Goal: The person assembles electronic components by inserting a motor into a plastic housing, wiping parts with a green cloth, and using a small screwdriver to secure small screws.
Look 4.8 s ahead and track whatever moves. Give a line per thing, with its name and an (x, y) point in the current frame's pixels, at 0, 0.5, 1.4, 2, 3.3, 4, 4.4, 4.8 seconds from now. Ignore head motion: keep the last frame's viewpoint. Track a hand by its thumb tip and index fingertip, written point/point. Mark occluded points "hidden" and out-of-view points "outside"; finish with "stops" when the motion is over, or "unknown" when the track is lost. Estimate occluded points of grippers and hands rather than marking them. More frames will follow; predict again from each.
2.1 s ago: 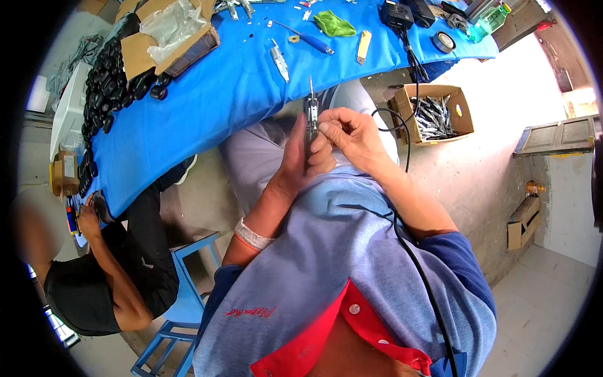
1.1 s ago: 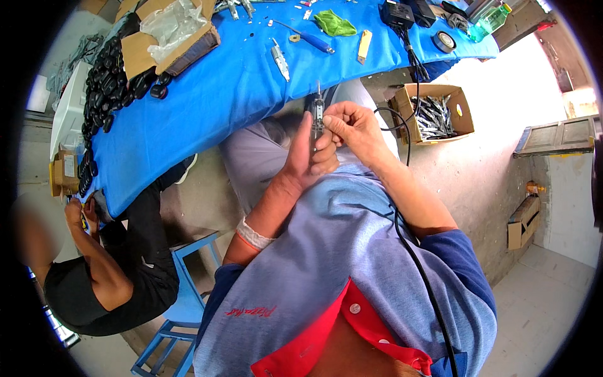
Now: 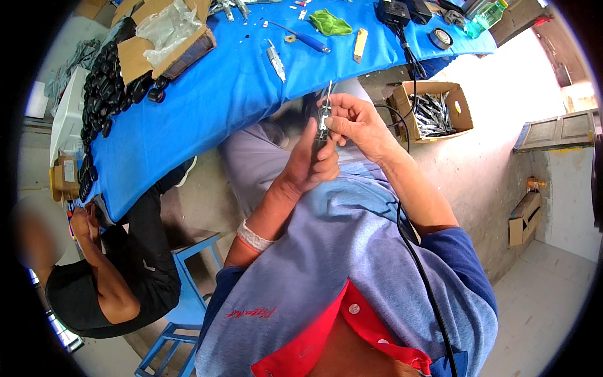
black and silver component with metal shaft: (323, 123) (327, 124) (331, 127) (329, 130) (329, 141) (325, 138) (313, 129) (282, 115)
left hand: (310, 118)/(323, 154) (311, 120)/(321, 158) (317, 123)/(325, 161) (315, 124)/(322, 162) (315, 137)/(322, 172) (312, 132)/(318, 165) (298, 125)/(310, 157) (271, 113)/(285, 141)
right hand: (326, 120)/(318, 106) (337, 86)/(329, 90) (337, 86)/(334, 99) (335, 91)/(333, 103) (330, 106)/(330, 120) (329, 102)/(331, 115) (329, 83)/(327, 97) (316, 43)/(325, 40)

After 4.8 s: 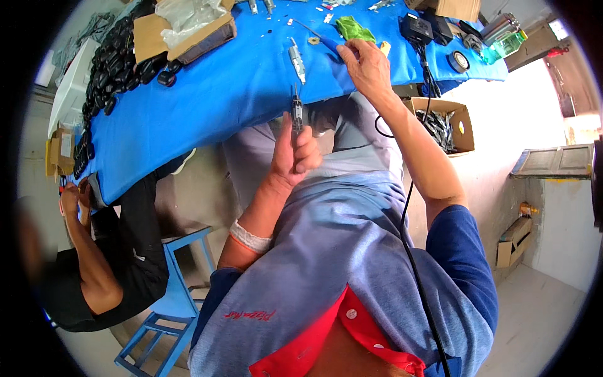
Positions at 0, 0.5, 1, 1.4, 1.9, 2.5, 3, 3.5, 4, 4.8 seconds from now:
black and silver component with metal shaft: (297, 118) (301, 118) (302, 117) (286, 119) (272, 113) (275, 110) stops
blue-handled screwdriver: (325, 41) (325, 41) (325, 41) (325, 42) (329, 40) (338, 89) (331, 96) (328, 95) (324, 94) (319, 94)
left hand: (285, 114)/(296, 144) (288, 111)/(302, 138) (291, 112)/(304, 140) (277, 117)/(293, 141) (264, 114)/(281, 136) (268, 112)/(284, 135) (270, 113)/(287, 136) stops
right hand: (340, 49)/(349, 48) (299, 111)/(303, 120) (303, 112)/(312, 122) (337, 54)/(341, 53) (336, 48)/(346, 43) (359, 91)/(360, 90) (354, 96)/(356, 95) (351, 95)/(353, 94) stops

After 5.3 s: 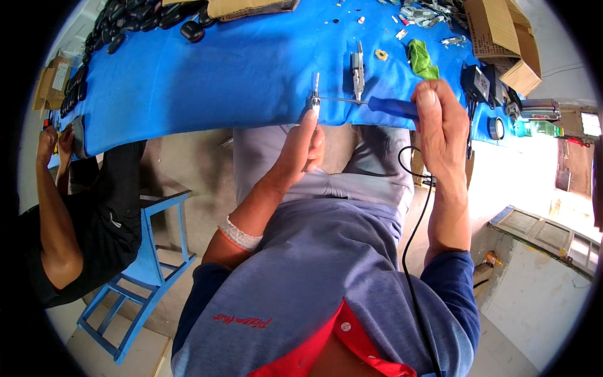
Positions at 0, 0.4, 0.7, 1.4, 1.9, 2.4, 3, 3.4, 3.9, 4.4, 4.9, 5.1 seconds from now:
black and silver component with metal shaft: (315, 106) (314, 104) (312, 105) (312, 109) (313, 106) (315, 106) (316, 126) (316, 132) (314, 128) (315, 132) (313, 114) (314, 115)
blue-handled screwdriver: (379, 105) (351, 64) (344, 56) (400, 47) (388, 65) stops
green cloth: (422, 59) (422, 59) (422, 59) (422, 59) (422, 59) (440, 48) (320, 103) (311, 90) (316, 95) (316, 90) (345, 93) (397, 35)
left hand: (311, 111)/(314, 143) (309, 107)/(316, 140) (307, 106)/(316, 140) (304, 106)/(313, 140) (304, 108)/(313, 140) (306, 107)/(315, 140) (308, 106)/(317, 140) (307, 102)/(319, 136) (304, 104)/(321, 131) (305, 103)/(321, 133) (300, 108)/(317, 137) (301, 106)/(315, 141)
right hand: (418, 90)/(416, 100) (358, 27)/(375, 35) (359, 16)/(374, 25) (417, 57)/(424, 58) (405, 75)/(411, 76) (435, 61)/(439, 59) (332, 110)/(331, 102) (324, 103)/(320, 93) (324, 110)/(320, 104) (323, 105)/(318, 96) (351, 99)/(347, 92) (398, 38)/(398, 34)

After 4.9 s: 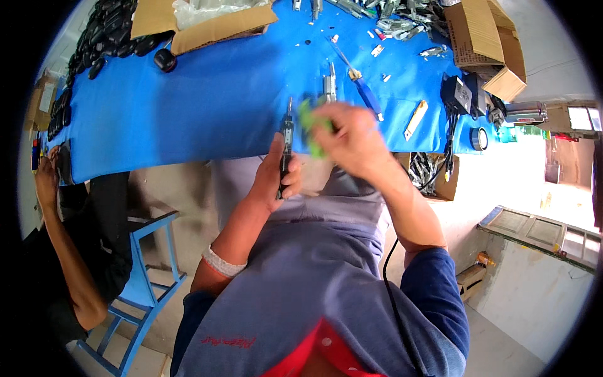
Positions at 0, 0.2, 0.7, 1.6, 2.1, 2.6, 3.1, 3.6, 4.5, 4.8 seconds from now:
blue-handled screwdriver: (361, 87) (361, 87) (361, 87) (361, 87) (361, 87) (361, 87) (361, 87) (361, 87) (373, 94) (392, 93)
green cloth: (313, 126) (371, 56) (329, 34) (331, 42) (355, 46) (366, 46) (362, 44) (359, 41) (402, 58) (402, 58)
right hand: (322, 127)/(318, 119) (372, 58)/(372, 52) (327, 43)/(335, 33) (328, 51)/(336, 38) (356, 48)/(351, 38) (373, 30)/(365, 43) (365, 36)/(363, 42) (363, 30)/(356, 28) (375, 121)/(389, 117) (404, 117)/(402, 114)

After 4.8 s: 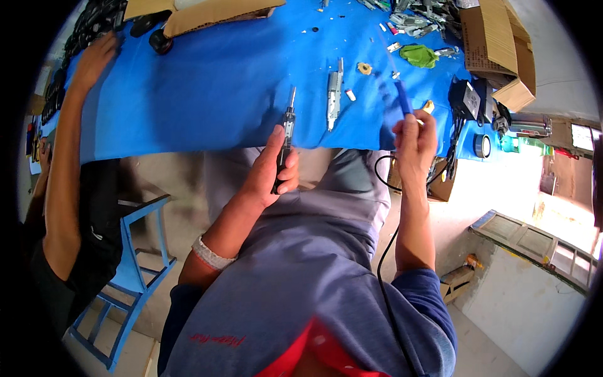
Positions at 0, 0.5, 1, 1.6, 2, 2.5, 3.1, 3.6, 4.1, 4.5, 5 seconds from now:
black and silver component with metal shaft: (286, 134) (289, 131) (294, 125) (294, 126) (296, 125) (297, 122) stops
blue-handled screwdriver: (400, 91) (388, 163) (347, 161) (348, 153) (346, 152) (332, 141) (319, 119) (308, 112) (317, 112) (332, 103) (328, 102)
left hand: (274, 128)/(286, 165) (277, 125)/(288, 163) (284, 125)/(293, 162) (287, 128)/(292, 164) (287, 129)/(290, 166) (290, 129)/(293, 167) stops
right hand: (409, 117)/(407, 113) (428, 187)/(433, 174) (401, 174)/(412, 160) (401, 167)/(406, 152) (401, 165)/(406, 151) (416, 141)/(404, 129) (390, 72)/(387, 77) (380, 61)/(381, 60) (379, 62)/(377, 68) (396, 66)/(397, 47) (384, 68)/(398, 38)

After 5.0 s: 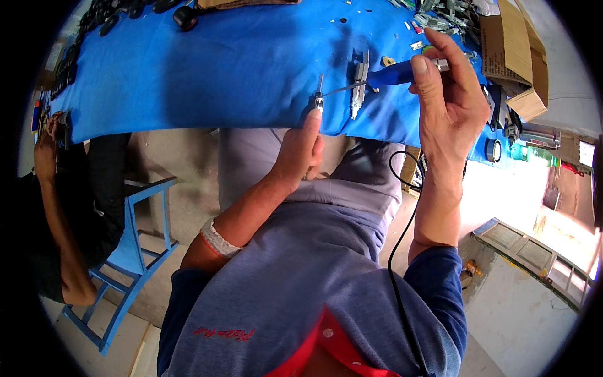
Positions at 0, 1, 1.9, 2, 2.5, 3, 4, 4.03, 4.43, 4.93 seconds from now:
blue-handled screwdriver: (381, 77) (389, 85) (392, 94) (392, 93) (397, 95) (395, 95) (390, 95) (390, 95) (389, 94) (380, 87)
right hand: (415, 61)/(428, 35) (431, 79)/(445, 60) (436, 92)/(449, 76) (436, 92)/(449, 76) (441, 95)/(454, 80) (439, 95)/(453, 80) (431, 95)/(446, 80) (431, 95)/(446, 79) (429, 94)/(443, 79) (422, 81)/(433, 64)

